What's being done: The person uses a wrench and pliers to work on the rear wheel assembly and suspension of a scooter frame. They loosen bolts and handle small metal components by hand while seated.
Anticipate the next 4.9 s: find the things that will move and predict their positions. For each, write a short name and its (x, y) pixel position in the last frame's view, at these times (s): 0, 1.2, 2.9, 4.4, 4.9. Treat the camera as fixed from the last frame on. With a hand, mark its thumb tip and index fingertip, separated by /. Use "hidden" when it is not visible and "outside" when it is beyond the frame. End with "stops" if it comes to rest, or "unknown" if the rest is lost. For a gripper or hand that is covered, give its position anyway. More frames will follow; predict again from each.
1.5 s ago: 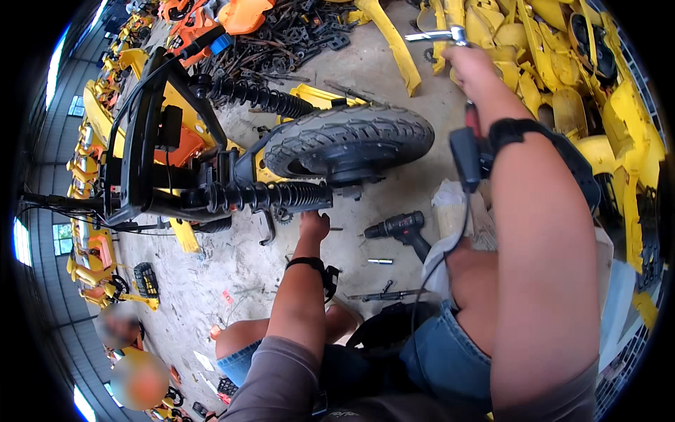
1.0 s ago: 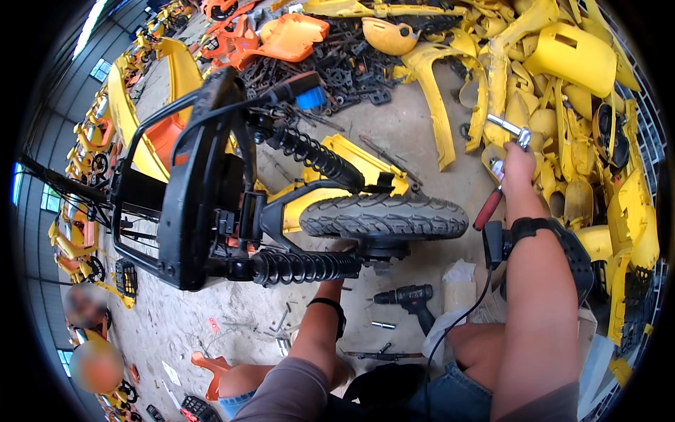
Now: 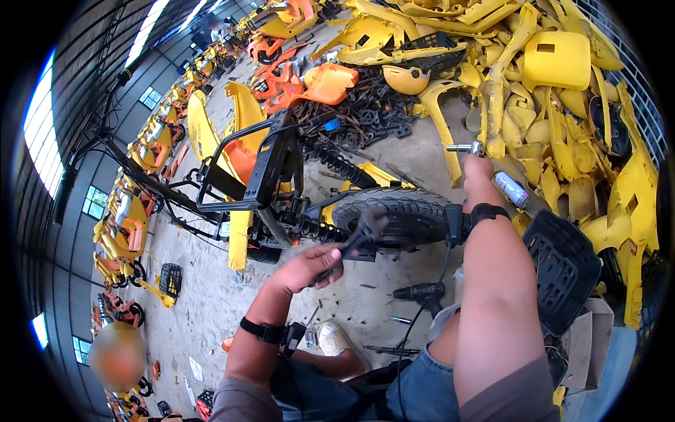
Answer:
chrome ratchet socket wrench with red handle: (476, 150) (459, 159) stops
black adjustable wrench: (352, 244) (314, 184) (307, 181) (306, 161) (306, 162)
left hand: (338, 254)/(354, 256) (323, 184)/(326, 186) (317, 183)/(321, 182) (309, 157)/(317, 176) (307, 158)/(315, 174)
right hand: (466, 160)/(474, 159) (454, 170)/(460, 169) stops

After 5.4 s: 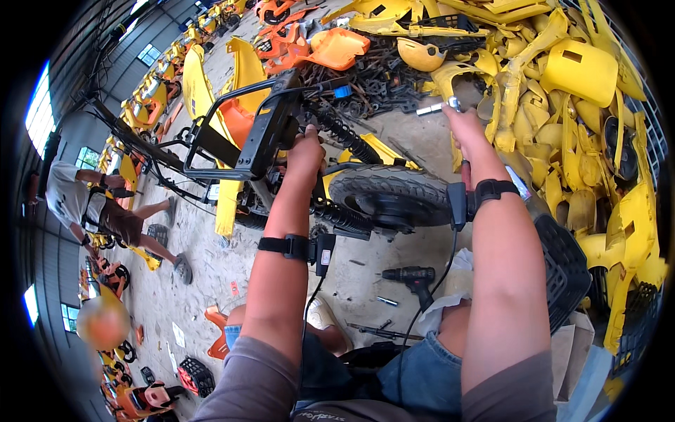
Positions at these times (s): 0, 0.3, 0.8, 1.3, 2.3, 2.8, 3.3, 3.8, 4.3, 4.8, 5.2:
chrome ratchet socket wrench with red handle: (452, 105) (396, 75) (347, 71) (340, 70) (328, 75) hidden hidden hidden hidden hidden hidden
left hand: (311, 126)/(320, 142) (317, 127)/(327, 141) (313, 129)/(323, 142) (319, 128)/(328, 140) (317, 130)/(319, 141) (319, 130)/(316, 131) (319, 126)/(319, 122) (323, 125)/(325, 120) (327, 128)/(328, 124) (325, 128)/(323, 123) (322, 127)/(317, 124)
right hand: (444, 107)/(451, 118) (390, 77)/(397, 87) (343, 75)/(350, 69) (339, 75)/(341, 69) (320, 79)/(323, 75) (328, 81)/(327, 77) (335, 74)/(331, 71) (346, 70)/(339, 69) (341, 72)/(340, 71) (339, 72)/(339, 74) (342, 75)/(345, 73)

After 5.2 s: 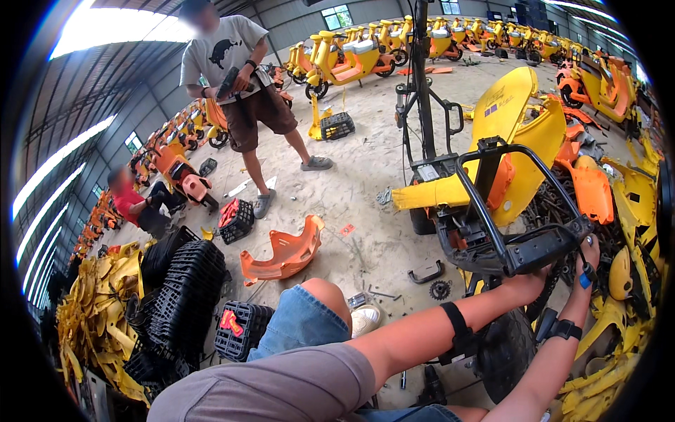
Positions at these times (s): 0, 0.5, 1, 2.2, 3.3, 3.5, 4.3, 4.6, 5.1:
chrome ratchet socket wrench with red handle: hidden hidden hidden (576, 247) (579, 238) (579, 232) (580, 235) (571, 238) (572, 243)
left hand: (547, 264)/(546, 254) (549, 270)/(548, 260) (545, 268)/(544, 263) (543, 267)/(541, 252) (538, 263)/(529, 268) (540, 260)/(525, 273) (540, 259)/(527, 276) (541, 260)/(529, 278) (545, 262)/(534, 280)

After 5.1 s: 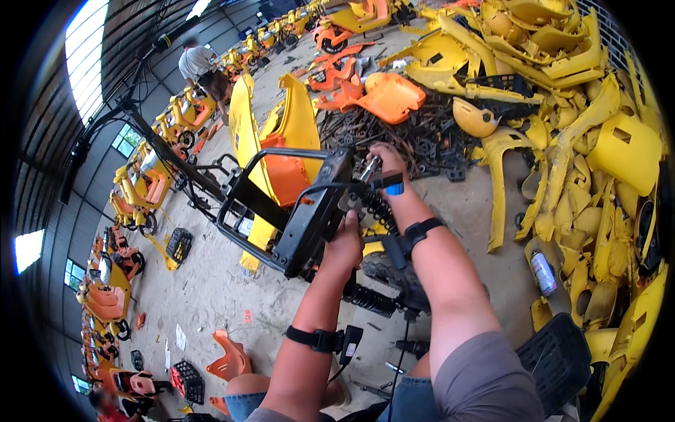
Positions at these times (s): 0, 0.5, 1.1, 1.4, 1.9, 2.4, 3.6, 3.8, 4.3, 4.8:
chrome ratchet socket wrench with red handle: (376, 161) (383, 163) (379, 139) (369, 143) (369, 145) (362, 149) (361, 166) stops
black adjustable wrench: (351, 209) (346, 212) stops
left hand: (351, 211)/(359, 231) (346, 215)/(355, 235) (343, 216)/(351, 240) (343, 215)/(351, 238) (343, 226)/(350, 234) (341, 225)/(346, 236) (342, 223)/(343, 230) (344, 223)/(347, 231) (345, 222)/(344, 231) (342, 219)/(351, 231)
right hand: (374, 152)/(371, 151) (376, 159)/(378, 165) (372, 135)/(376, 136) (360, 143)/(363, 139) (357, 144)/(367, 145) (353, 151)/(355, 149) (358, 152)/(355, 147) stops

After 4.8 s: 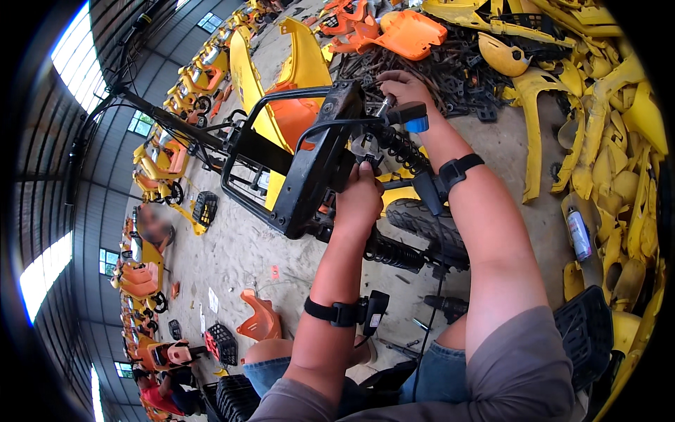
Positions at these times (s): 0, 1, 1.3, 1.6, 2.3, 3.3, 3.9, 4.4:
right hand: (383, 86)/(378, 79) (380, 88)/(385, 89) (386, 85)/(381, 85) (380, 85)/(380, 91) (377, 79)/(375, 81) (384, 82)/(397, 92) (377, 84)/(380, 93) (380, 80)/(382, 88)

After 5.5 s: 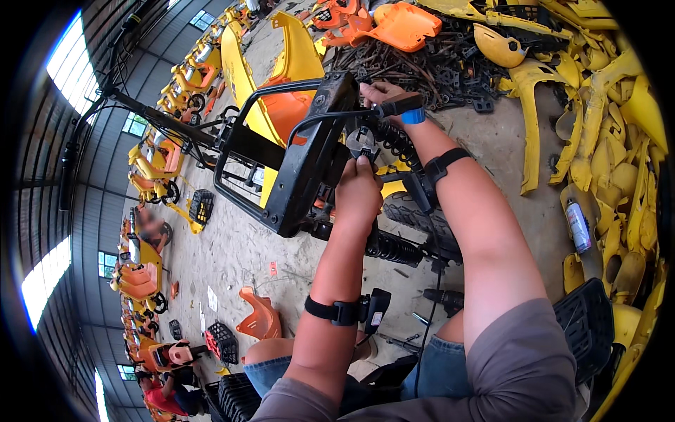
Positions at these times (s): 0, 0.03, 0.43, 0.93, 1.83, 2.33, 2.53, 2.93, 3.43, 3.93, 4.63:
chrome ratchet socket wrench with red handle: (371, 103) (371, 103) (420, 54) (398, 58) (386, 68) (389, 76) (387, 74) (387, 82) (384, 83) (391, 90) hidden
left hand: (361, 158)/(370, 172) (362, 157)/(372, 171) (364, 157)/(375, 173) (363, 156)/(371, 172) (362, 158)/(357, 163) (362, 158)/(362, 163) (361, 157)/(361, 164) (362, 155)/(362, 167) (362, 154)/(363, 167) (362, 155)/(362, 168) (366, 155)/(360, 158)
right hand: (368, 81)/(370, 98) (367, 82)/(370, 98) (414, 45)/(418, 42) (385, 54)/(392, 56) (379, 69)/(390, 66) (376, 70)/(377, 75) (378, 76)/(389, 75) (381, 67)/(378, 71) (381, 63)/(376, 76) (388, 75)/(391, 84) (375, 95)/(377, 104)

